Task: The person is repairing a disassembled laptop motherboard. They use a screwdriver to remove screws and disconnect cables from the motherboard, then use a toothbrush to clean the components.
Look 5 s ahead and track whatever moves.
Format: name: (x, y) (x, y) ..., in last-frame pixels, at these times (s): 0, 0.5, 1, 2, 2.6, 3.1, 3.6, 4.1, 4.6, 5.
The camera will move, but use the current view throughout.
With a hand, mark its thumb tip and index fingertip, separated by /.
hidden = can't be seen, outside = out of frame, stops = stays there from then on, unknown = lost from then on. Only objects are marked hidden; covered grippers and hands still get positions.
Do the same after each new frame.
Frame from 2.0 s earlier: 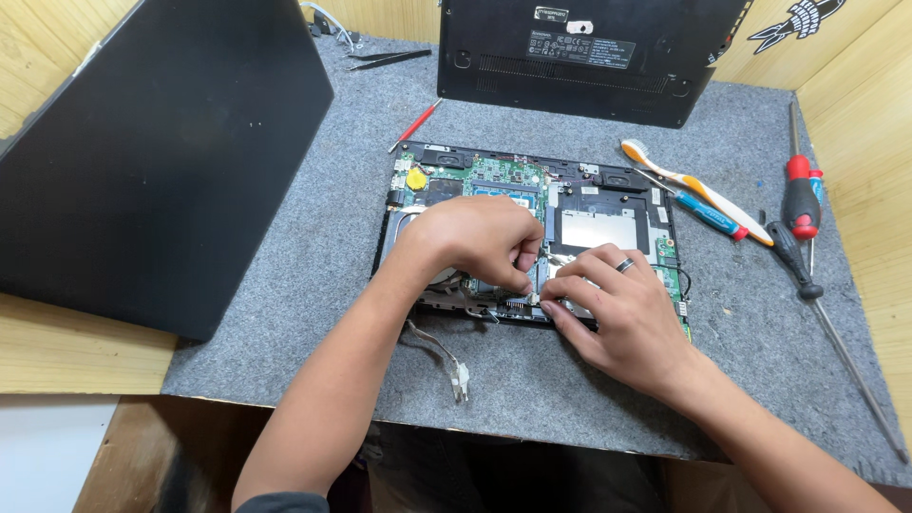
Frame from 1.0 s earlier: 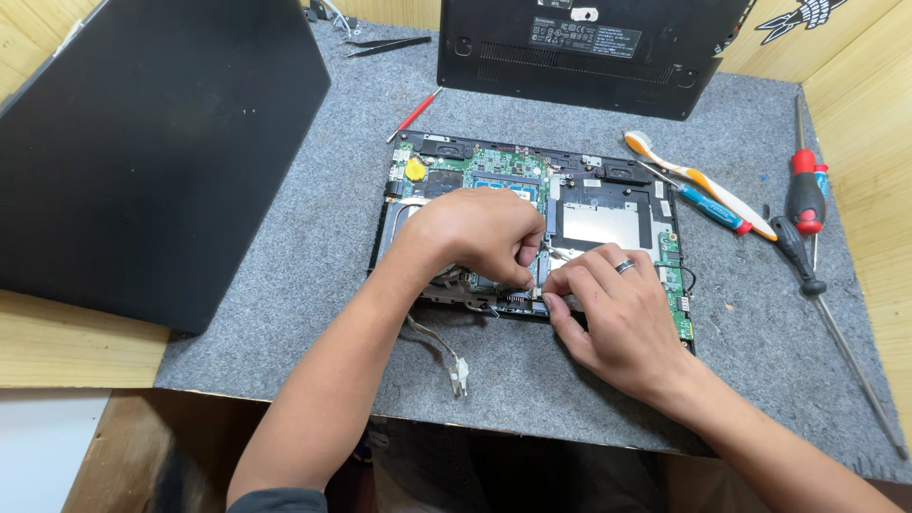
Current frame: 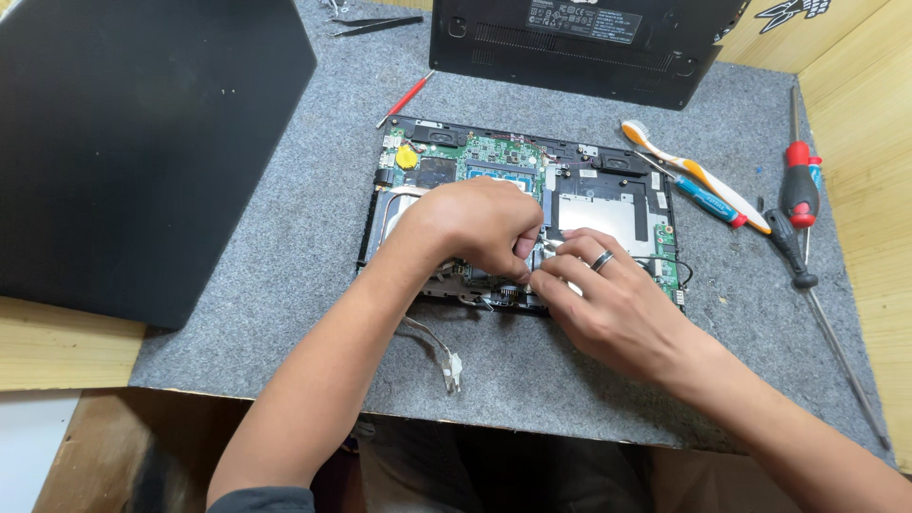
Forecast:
small blue screwdriver with red cap: (698, 195) (698, 195) (698, 195) (698, 195) (698, 195) (698, 195) (698, 195) (701, 190) (668, 207) (638, 215)
left hand: (524, 274)/(519, 262) (521, 257)/(513, 252) (520, 272)/(515, 260) (491, 211)/(491, 203) (482, 193)/(482, 186) (541, 260)/(523, 217) (529, 254)/(522, 222) (518, 187)/(511, 177) (582, 222)/(562, 244) (541, 280)/(535, 258)
right hand: (541, 282)/(533, 282) (540, 288)/(529, 287) (543, 295)/(540, 296) (539, 286)/(546, 224) (534, 281)/(550, 226) (655, 181)/(666, 176) (766, 180)/(770, 171) (696, 200)/(701, 188) (664, 225)/(680, 178) (671, 141)/(656, 190)

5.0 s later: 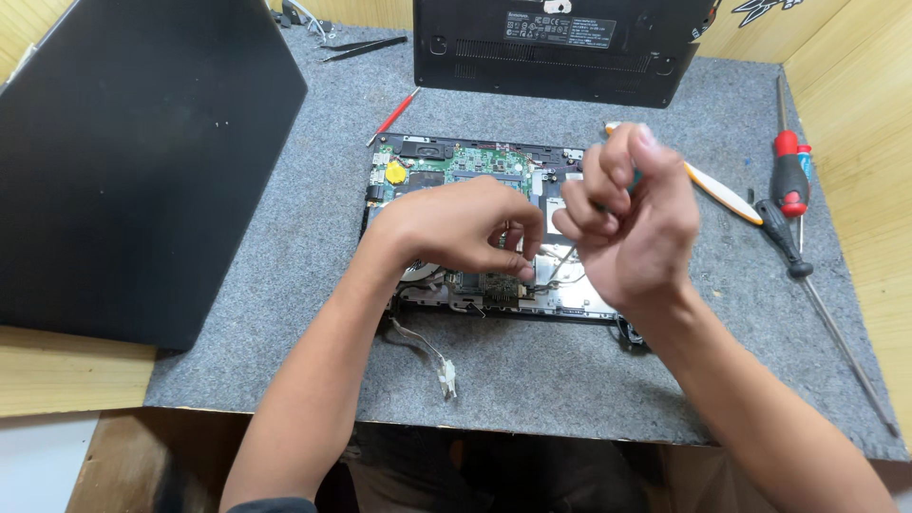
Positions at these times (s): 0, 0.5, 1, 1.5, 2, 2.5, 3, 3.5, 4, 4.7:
small blue screwdriver with red cap: (606, 214) (596, 238) (589, 240) (588, 240) (580, 252) (605, 240) (684, 205) (748, 174) (755, 132) (663, 132)
thin black wire with white connector: hidden hidden hidden hidden hidden hidden hidden hidden (495, 89) (372, 63)
left hand: (529, 282)/(523, 260) (520, 286)/(514, 270) (522, 283)/(514, 272) (518, 276)/(514, 269) (517, 265)/(518, 266) (512, 266)/(513, 268) (560, 281)/(540, 253) (507, 137)/(486, 155) (431, 101)/(434, 114) (345, 95)/(353, 91)
right hand: (632, 140)/(625, 189) (614, 175)/(627, 233) (599, 187)/(624, 237) (578, 190)/(610, 241) (564, 206)/(599, 264) (643, 162)/(646, 223) (768, 119)/(743, 191) (852, 91)/(801, 161) (729, 86)/(725, 149) (639, 126)/(650, 140)

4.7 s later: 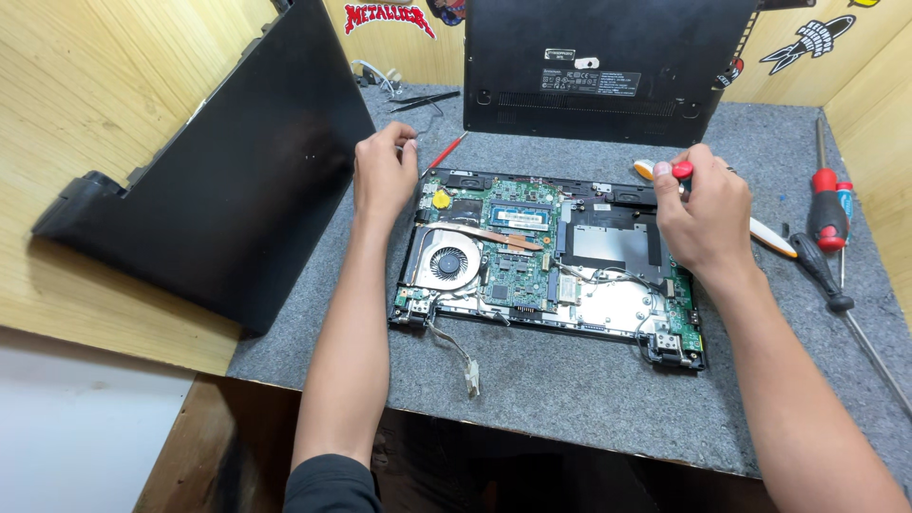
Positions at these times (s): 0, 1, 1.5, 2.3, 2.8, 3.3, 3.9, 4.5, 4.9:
small blue screwdriver with red cap: (681, 171) (717, 159) (799, 129) (740, 176) (748, 183) (770, 195) stops
left hand: (409, 142)/(415, 139) (439, 142)/(428, 129) (454, 161)/(448, 168) (483, 174)/(488, 171) (483, 165)/(495, 159) (533, 189)/(543, 180) (525, 169)/(528, 172) (511, 170)/(523, 171) (521, 184)/(533, 184)
right hand: (662, 167)/(675, 179) (698, 147)/(687, 153) (772, 127)/(759, 110) (701, 172)/(698, 161) (693, 186)/(703, 181) (650, 183)/(646, 161) (604, 194)/(603, 191) stops

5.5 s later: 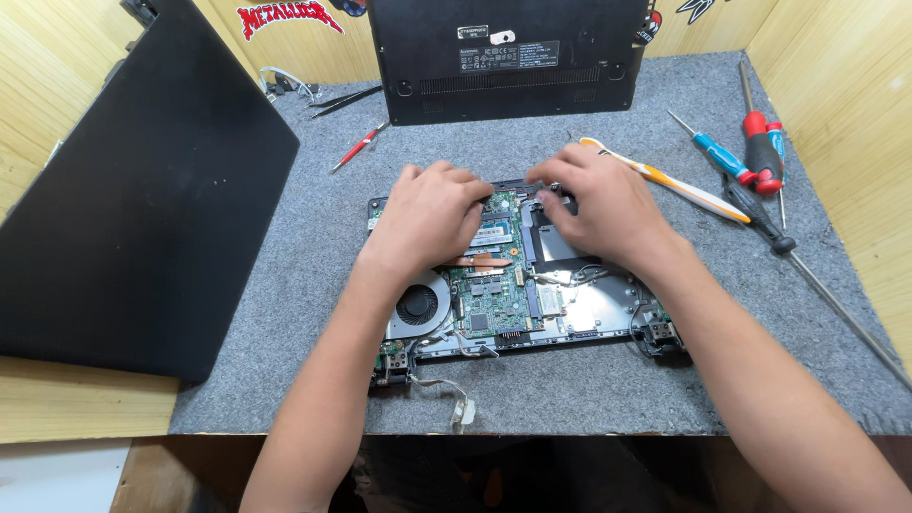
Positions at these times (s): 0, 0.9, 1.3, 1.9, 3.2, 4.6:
left hand: (477, 208)/(486, 200) (487, 210)/(488, 192) (483, 204)/(487, 187) (413, 172)/(417, 173) (460, 272)/(467, 288) (486, 333)/(498, 333)
right hand: (545, 194)/(535, 182) (545, 199)/(523, 193) (589, 161)/(571, 155) (579, 162)/(561, 157) (492, 288)/(479, 283) (540, 191)/(538, 184)

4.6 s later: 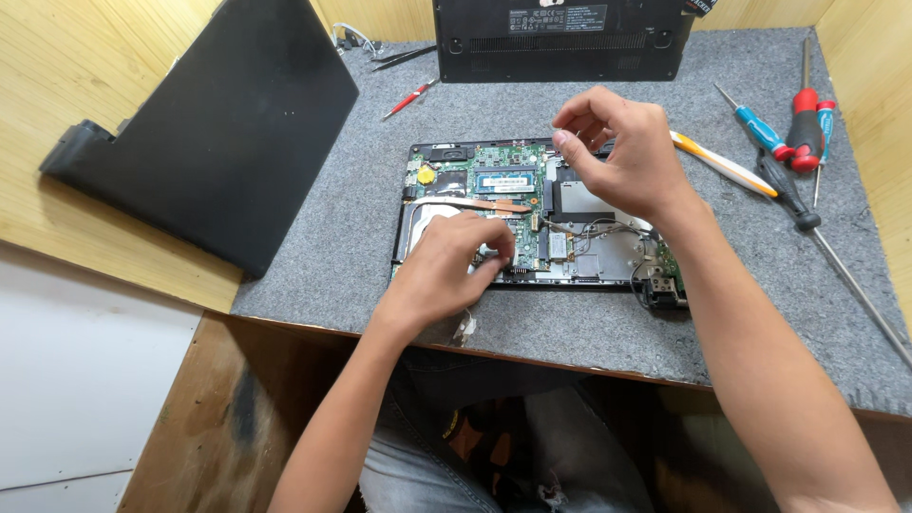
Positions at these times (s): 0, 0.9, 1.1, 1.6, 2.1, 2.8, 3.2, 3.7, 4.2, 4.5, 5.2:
left hand: (494, 261)/(504, 260) (505, 249)/(492, 263) (507, 246)/(489, 257) (507, 251)/(486, 260) (497, 254)/(490, 257) (507, 260)/(510, 261) (507, 274)/(511, 263) (508, 274)/(517, 258) (507, 252)/(503, 249) (506, 241)/(510, 242) (501, 249)/(508, 250)
right hand: (559, 137)/(558, 130) (548, 148)/(549, 124) (548, 145)/(550, 118) (542, 151)/(542, 118) (541, 152)/(543, 119) (544, 157)/(544, 121) (539, 161)/(539, 122) (543, 252)/(538, 245) (535, 264)/(528, 255) (540, 247)/(529, 237) (531, 249)/(521, 244)

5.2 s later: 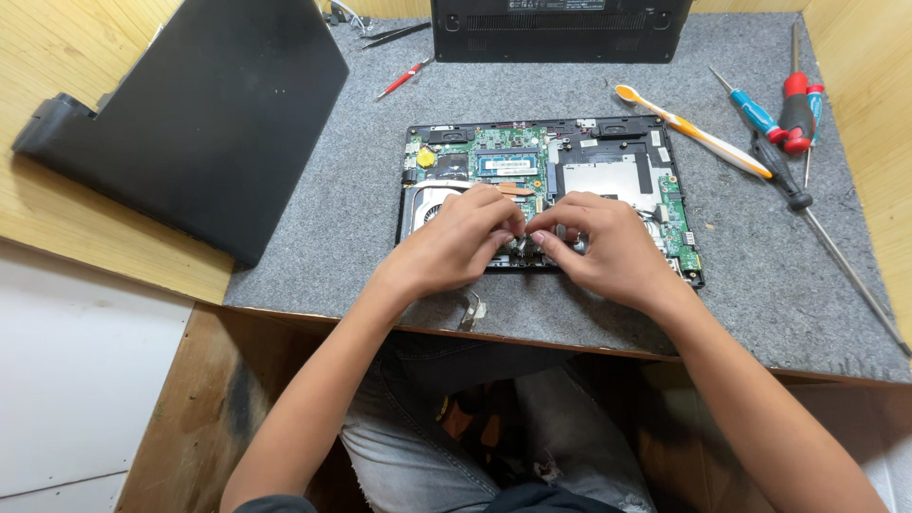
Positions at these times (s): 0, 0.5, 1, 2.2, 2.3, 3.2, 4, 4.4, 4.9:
left hand: (508, 234)/(514, 234) (509, 228)/(499, 241) (510, 247)/(513, 241) (500, 245)/(505, 249) (503, 246)/(509, 247) (513, 247)/(505, 245) (507, 250)/(503, 251) (509, 255)/(518, 249) (509, 253)/(515, 235)
right hand: (538, 233)/(528, 228) (532, 239)/(526, 233) (531, 244)/(533, 240) (543, 252)/(534, 245) (543, 253)/(532, 244) (540, 252)/(536, 240) (539, 246)/(530, 234) (542, 258)/(544, 258) (538, 253)/(537, 245)

